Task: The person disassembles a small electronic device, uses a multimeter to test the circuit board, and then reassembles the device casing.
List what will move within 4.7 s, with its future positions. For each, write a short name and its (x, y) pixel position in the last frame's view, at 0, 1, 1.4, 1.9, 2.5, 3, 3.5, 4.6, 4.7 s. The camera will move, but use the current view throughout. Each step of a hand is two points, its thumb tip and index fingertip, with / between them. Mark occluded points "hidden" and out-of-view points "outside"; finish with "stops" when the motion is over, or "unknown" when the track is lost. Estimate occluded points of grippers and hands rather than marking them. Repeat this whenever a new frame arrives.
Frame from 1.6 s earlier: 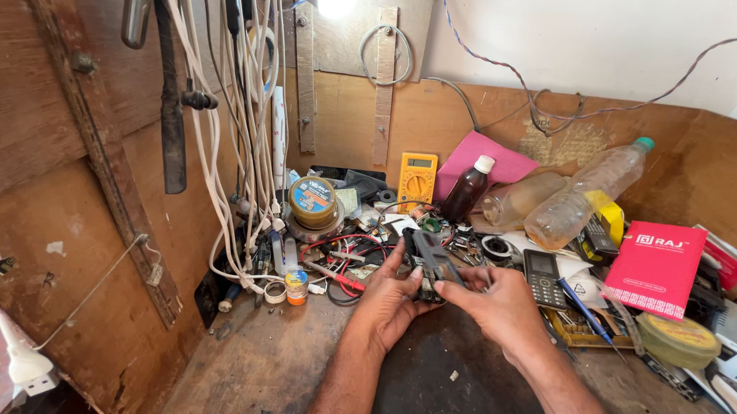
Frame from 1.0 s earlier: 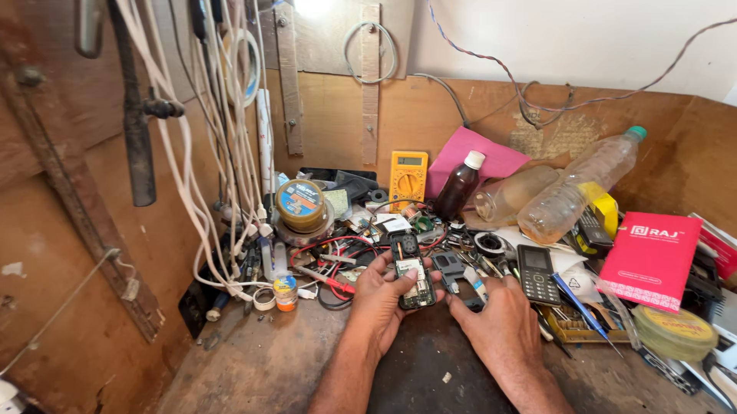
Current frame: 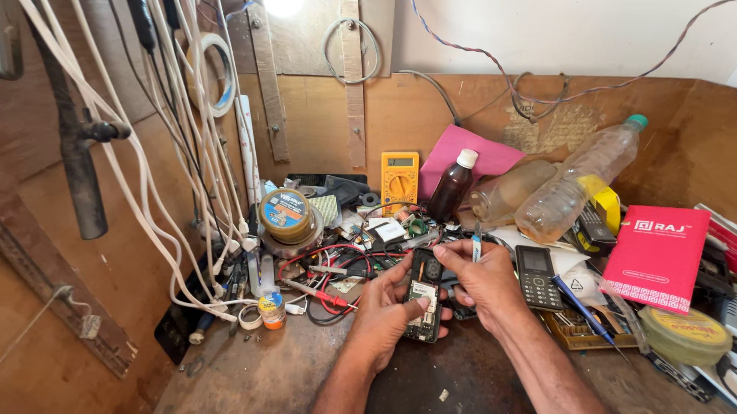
opened phone body with circuit board: (424, 296) (403, 276) (403, 278) (388, 279) (388, 282) (395, 283) (399, 283) (405, 289) (402, 289)
flat metal pry blade with blue-white end: (476, 250) (462, 296) (458, 299) (461, 301) (447, 296) (456, 299) stops
left hand: (430, 301)/(420, 252) (409, 289)/(397, 243) (408, 287)/(401, 251) (396, 277)/(388, 256) (382, 264)/(384, 255) (407, 287)/(393, 257) (398, 279)/(394, 257) (397, 272)/(399, 260) (390, 267)/(399, 261)
right hand: (440, 250)/(439, 256) (427, 300)/(429, 304) (423, 301)/(429, 304) (424, 288)/(429, 295) (434, 295)/(445, 268) (448, 292)/(458, 263) (440, 288)/(441, 276) (437, 290)/(436, 280) (433, 288)/(433, 279)

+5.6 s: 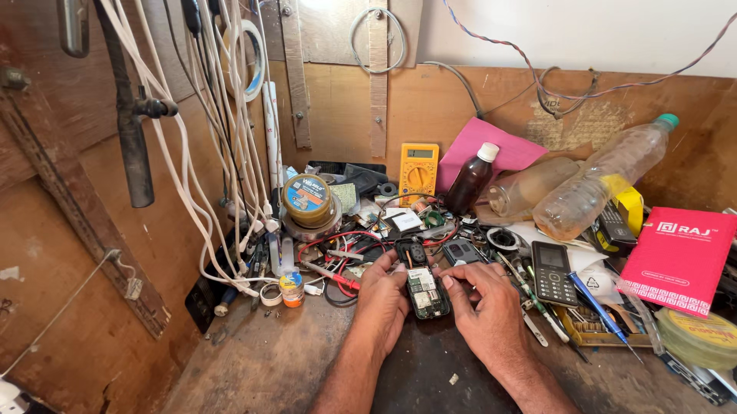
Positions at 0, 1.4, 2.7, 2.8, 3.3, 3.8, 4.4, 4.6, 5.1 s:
right hand: (446, 281)/(446, 274) (429, 285)/(432, 278) (435, 288)/(441, 284) (440, 284)/(443, 276) (438, 288)/(430, 266) (431, 287)/(434, 278) (433, 292)/(433, 284) (433, 294)/(431, 284) (441, 281)/(437, 266)

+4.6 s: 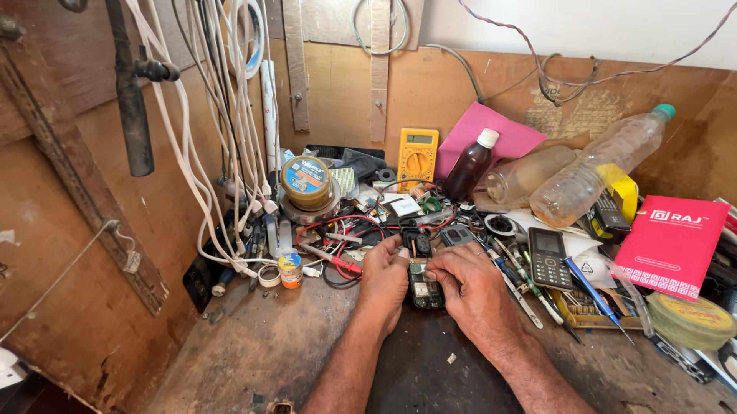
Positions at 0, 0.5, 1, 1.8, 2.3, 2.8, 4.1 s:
red multimeter probe: (333, 260) (333, 260) (333, 260) (354, 269) (341, 241) (351, 262) (389, 261)
black multimeter probe with gray handle: (347, 238) (347, 238) (347, 238) hidden hidden hidden (459, 244)
left hand: (407, 248)/(411, 236) (400, 245)/(399, 232) (420, 261)/(416, 236) (349, 238)/(356, 234) (415, 239)/(434, 206) (341, 212)/(340, 204) (396, 252)/(400, 252)
right hand: (432, 276)/(431, 266) (441, 263)/(437, 248) (456, 257)/(458, 245) (457, 257)/(459, 247) (450, 254)/(456, 225) (452, 253)/(453, 241) (460, 255)/(465, 256)

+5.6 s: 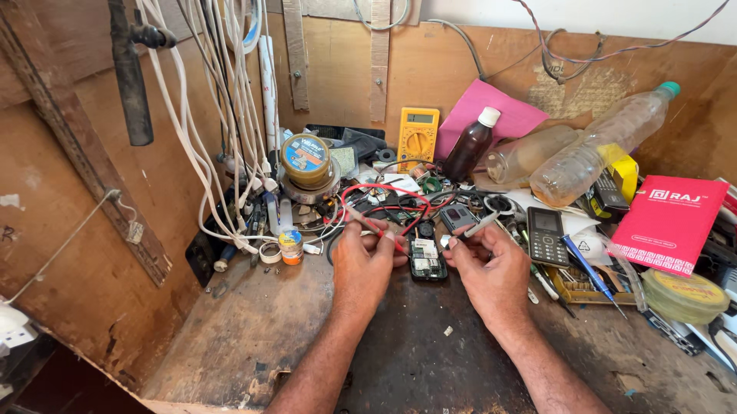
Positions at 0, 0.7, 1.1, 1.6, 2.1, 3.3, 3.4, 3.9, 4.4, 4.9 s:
left hand: (389, 235)/(385, 227) (400, 238)/(392, 232) (402, 242)/(393, 235) (402, 244)/(392, 236) (406, 247)/(393, 236) (404, 247)/(393, 237) (404, 247)/(391, 237) (401, 251)/(391, 237) stops
right hand: (455, 243)/(456, 232) (452, 250)/(454, 240) (447, 251)/(451, 241) (448, 254)/(450, 244) (448, 253)/(451, 245) (457, 249)/(458, 245) (455, 250)/(457, 248) (454, 255)/(456, 249) stops

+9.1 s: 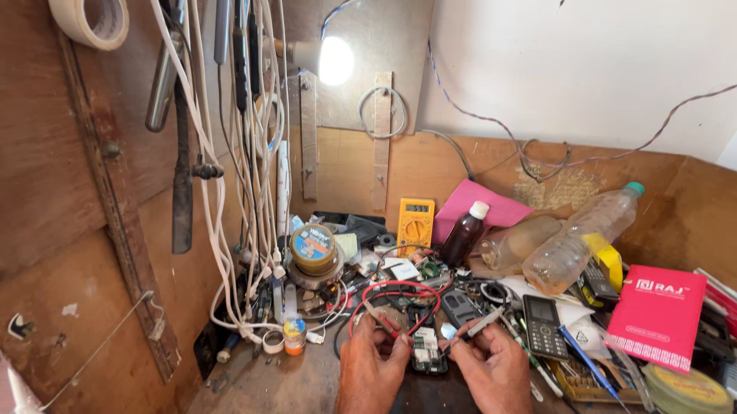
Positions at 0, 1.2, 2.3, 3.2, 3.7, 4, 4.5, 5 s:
red multimeter probe: (385, 323) (385, 322) (413, 312) (474, 319) stops
black multimeter probe with gray handle: (477, 327) (479, 325) (399, 327) (393, 312) stops
left hand: (403, 338)/(392, 326) (403, 337)/(393, 326) (424, 335)/(420, 329) (412, 332)/(404, 318) stops
right hand: (454, 341)/(458, 336) (457, 336)/(459, 331) (428, 350)/(430, 330) (456, 336)/(454, 330) stops

